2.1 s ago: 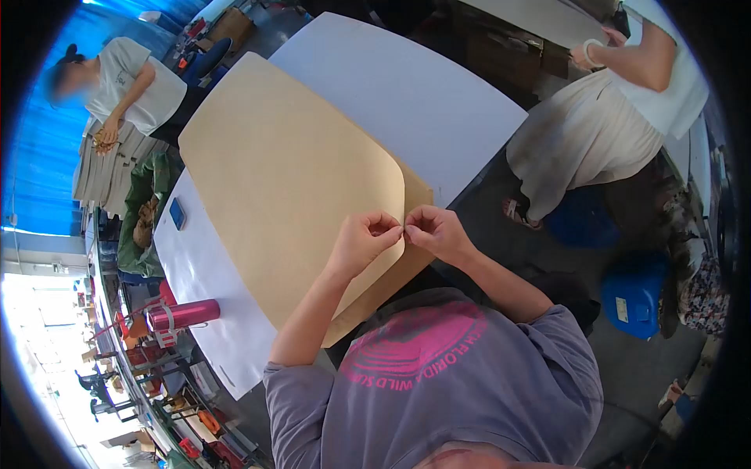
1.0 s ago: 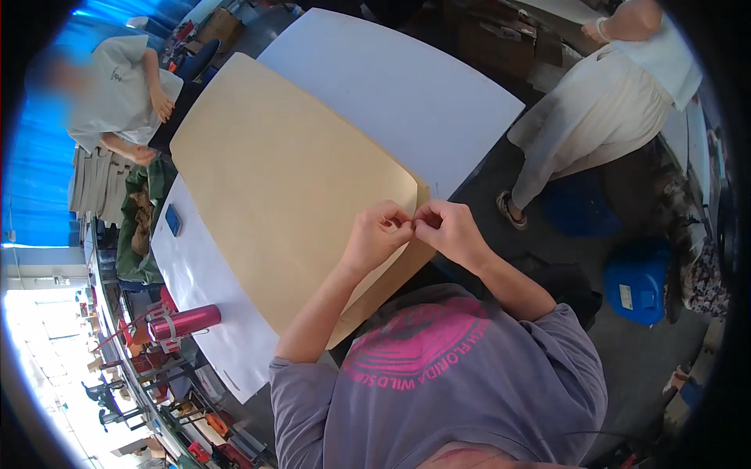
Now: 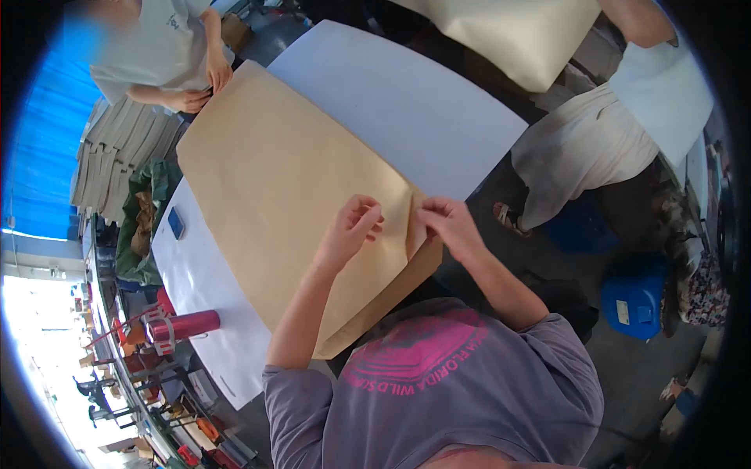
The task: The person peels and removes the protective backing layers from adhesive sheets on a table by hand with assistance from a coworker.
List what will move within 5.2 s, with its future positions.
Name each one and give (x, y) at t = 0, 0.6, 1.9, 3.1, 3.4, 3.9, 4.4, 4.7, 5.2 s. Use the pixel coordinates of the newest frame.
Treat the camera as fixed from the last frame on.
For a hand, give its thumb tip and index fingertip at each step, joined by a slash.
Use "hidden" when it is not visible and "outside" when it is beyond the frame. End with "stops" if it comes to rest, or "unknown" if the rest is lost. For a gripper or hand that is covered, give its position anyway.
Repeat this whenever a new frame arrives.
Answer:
large cream adhesive sheet: (293, 197) (296, 201) (296, 209) (273, 218) (271, 218) (288, 222) (299, 219) (292, 216) (296, 224)
tan backing paper: (293, 197) (289, 195) (280, 202) (188, 93) stops
left hand: (382, 211)/(377, 208) (347, 202)/(350, 214) (312, 270)/(313, 276) (274, 317)/(255, 306) (264, 302)/(261, 295) (325, 329)/(316, 314) (352, 328)/(340, 308) (292, 318)/(297, 295) (319, 331)/(310, 315)
right hand: (417, 211)/(415, 217) (421, 203)/(416, 215) (427, 205)/(425, 219) (406, 206)/(407, 218) (413, 195)/(412, 206) (434, 174)/(432, 182) (446, 166)/(445, 174) (436, 180)/(436, 190) (439, 173)/(438, 181)

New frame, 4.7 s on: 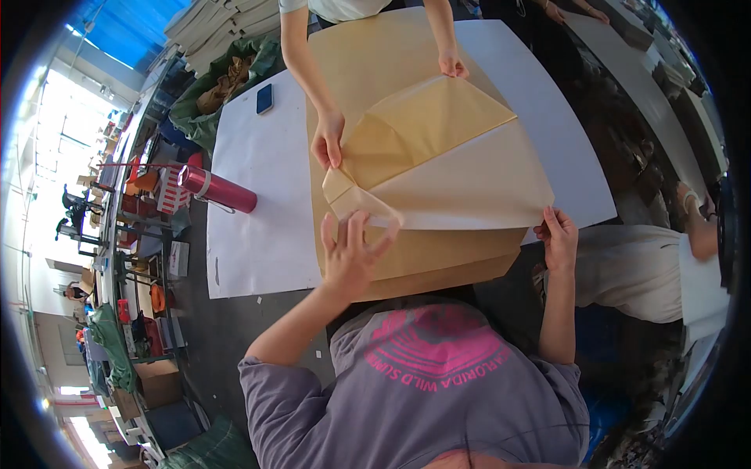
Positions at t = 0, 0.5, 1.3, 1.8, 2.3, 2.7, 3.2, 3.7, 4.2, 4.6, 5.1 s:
large cream adhesive sheet: (428, 152) (428, 161) (426, 138) (435, 126) (440, 123) (448, 115) (457, 112) (458, 93) (464, 102) (470, 101) (463, 100)
left hand: (368, 239)/(391, 221) (385, 266)/(391, 246) (389, 268)/(396, 252) (397, 263)/(406, 246) (398, 268)/(411, 255) (400, 260)/(414, 248) (401, 246)/(413, 230) (409, 204)/(421, 187) (422, 211)/(436, 198) (429, 212)/(449, 205) (414, 195)/(437, 187)
right hand: (549, 205)/(543, 213) (554, 201)/(548, 207) (553, 200)/(547, 208) (556, 214)/(551, 221) (557, 220)/(550, 225) (555, 217)/(549, 225) (557, 211)/(550, 217) (554, 183)/(547, 189) (564, 190)/(558, 194) (566, 195)/(560, 199) (559, 178)/(554, 180)

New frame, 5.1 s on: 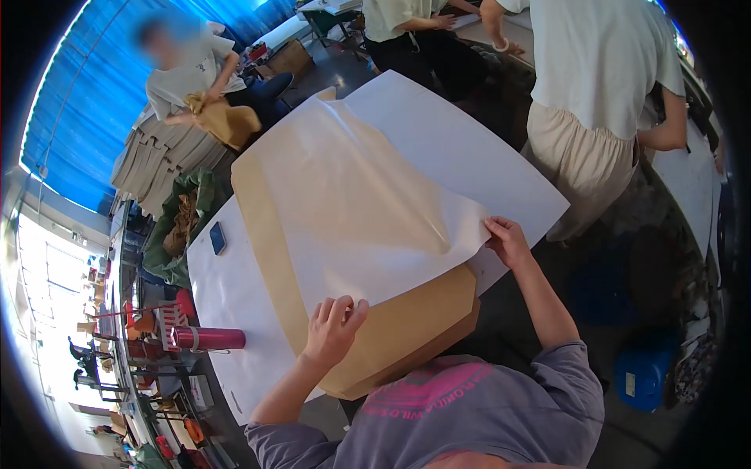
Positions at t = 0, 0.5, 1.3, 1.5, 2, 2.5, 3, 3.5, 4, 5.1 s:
large cream adhesive sheet: (361, 205) (357, 207) (358, 215) (357, 215) (380, 212) (406, 216) (384, 215) (361, 214) (365, 218) (367, 238)
left hand: (349, 316)/(363, 304) (344, 318)/(361, 304) (345, 322)/(360, 310) (345, 321)/(360, 309) (352, 322)/(364, 310) (357, 320)/(366, 314) (354, 326)/(366, 315) (352, 326)/(364, 314) (350, 334)/(360, 314) (361, 332)/(363, 334)
right hand: (488, 219)/(484, 222) (488, 222)/(484, 225) (491, 230)/(487, 233) (489, 234)/(486, 236) (491, 240)/(487, 240) (494, 240)/(489, 243) (493, 242)/(488, 242) (494, 239)/(491, 242) (497, 239)/(493, 240) (489, 263)/(482, 276)

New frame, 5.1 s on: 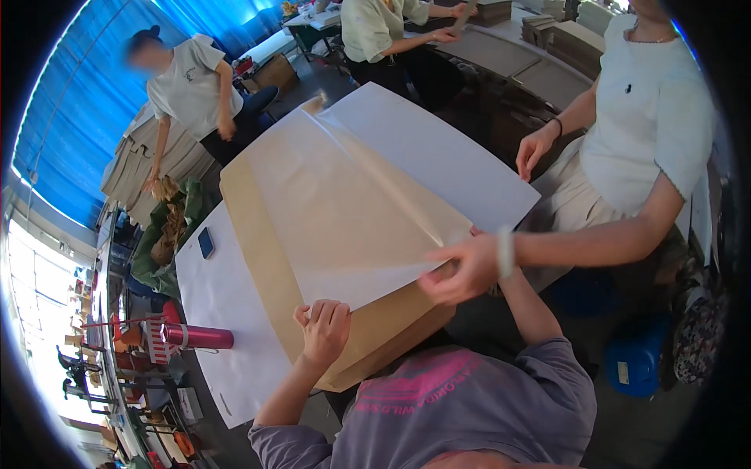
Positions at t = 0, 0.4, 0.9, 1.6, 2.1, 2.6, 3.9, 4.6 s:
large cream adhesive sheet: (346, 211) (343, 206) (340, 207) (335, 200) (334, 184) (366, 155) (514, 79) hidden
adhesive sheet with tan backing: hidden hidden hidden (315, 257) (315, 257) (315, 257) (315, 257) (342, 239)
left hand: (344, 311)/(346, 312) (341, 315)/(348, 304) (342, 317)/(343, 309) (346, 335)/(345, 325) (354, 338)/(354, 328) (360, 339)/(356, 327) (390, 343)/(379, 314) (427, 280)/(427, 275)
right hand: (458, 238)/(451, 250) (397, 274)/(393, 281) (357, 299)/(351, 303) (363, 292)/(354, 292) (390, 272)/(380, 269) (467, 233)/(466, 234) (487, 238)/(485, 238) (445, 279)/(441, 277)

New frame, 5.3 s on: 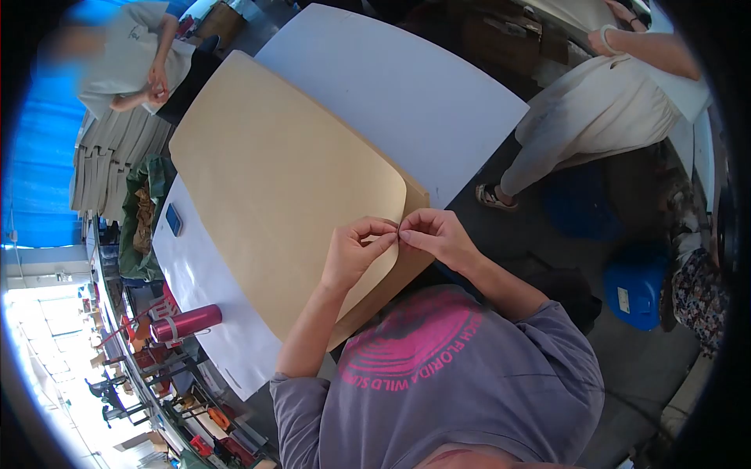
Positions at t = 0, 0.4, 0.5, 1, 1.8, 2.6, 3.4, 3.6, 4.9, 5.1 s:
left hand: (393, 235)/(395, 231) (393, 232)/(395, 230) (395, 233)/(396, 232) (407, 236)/(406, 234) (405, 239)/(403, 235) (402, 238)/(400, 235) (403, 239)/(403, 235) (403, 240)/(402, 235) (409, 239)/(406, 235) (411, 239)/(408, 236)
right hand: (405, 233)/(401, 233) (406, 231)/(402, 231) (407, 231)/(403, 231) (416, 237)/(418, 233) (413, 236)/(412, 236) (412, 237)/(410, 236) (412, 237)/(412, 236) (412, 236)/(411, 237) (420, 236)/(414, 239) (421, 236)/(417, 237)

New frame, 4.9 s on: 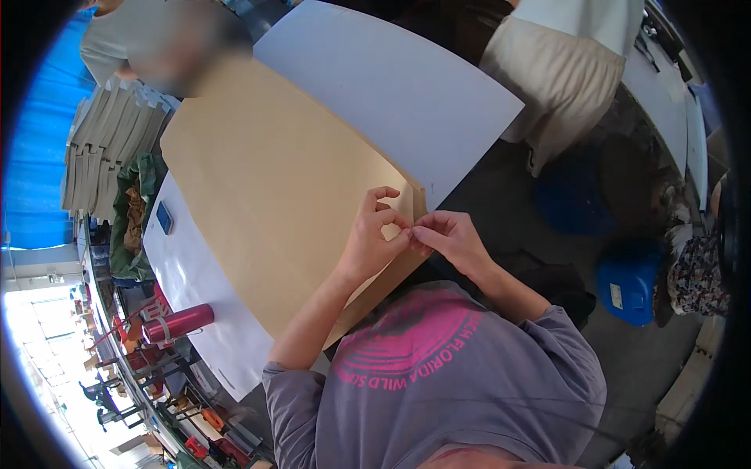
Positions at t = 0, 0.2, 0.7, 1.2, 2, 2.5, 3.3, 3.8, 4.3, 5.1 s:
adhesive sheet with tan backing: (279, 188) (279, 187) (277, 189) (275, 185) (269, 183) (264, 193) (253, 217) (247, 216) (233, 215) (250, 230)
left hand: (408, 232)/(405, 228) (410, 233)/(407, 229) (392, 222)/(385, 220) (374, 212)/(368, 213) (348, 186)/(351, 199) (263, 186)/(271, 198) (357, 286)/(323, 266) (330, 256)/(323, 253) (270, 247)/(267, 244) (328, 301)/(323, 269)
right hand: (419, 230)/(413, 232) (420, 229)/(415, 231) (421, 230)/(415, 232) (423, 226)/(418, 226) (404, 190)/(402, 197) (414, 194)/(410, 199) (395, 199)/(386, 213) (374, 199)/(370, 213) (337, 184)/(334, 204) (405, 181)/(392, 193)

